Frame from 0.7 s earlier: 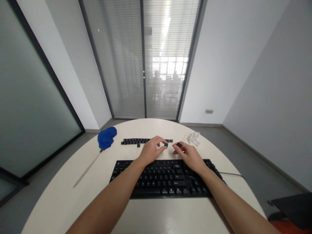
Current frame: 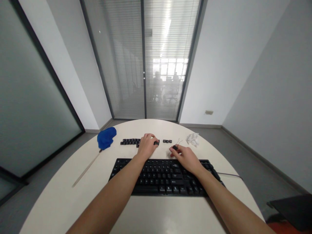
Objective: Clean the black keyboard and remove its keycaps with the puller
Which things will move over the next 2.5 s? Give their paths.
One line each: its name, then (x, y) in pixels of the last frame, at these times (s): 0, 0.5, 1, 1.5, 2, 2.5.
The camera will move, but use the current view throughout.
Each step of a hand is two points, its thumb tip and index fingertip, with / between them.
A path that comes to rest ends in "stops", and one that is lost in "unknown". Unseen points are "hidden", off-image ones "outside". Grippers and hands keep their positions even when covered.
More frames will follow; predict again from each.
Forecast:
black wire keycap puller: (175, 148) (175, 148) (175, 148) (178, 147) (180, 153) (177, 157)
black keyboard: (164, 177) (164, 177) (164, 177) (164, 177) (161, 179) (156, 181)
left hand: (157, 145)/(158, 143) (158, 146)/(158, 144) (157, 146)/(157, 143) (159, 144)/(160, 143) (161, 159)/(162, 156) (160, 168)/(161, 163)
right hand: (170, 149)/(171, 153) (171, 150)/(171, 153) (171, 150)/(171, 153) (173, 148)/(173, 152) (173, 155)/(175, 154) (168, 157)/(171, 158)

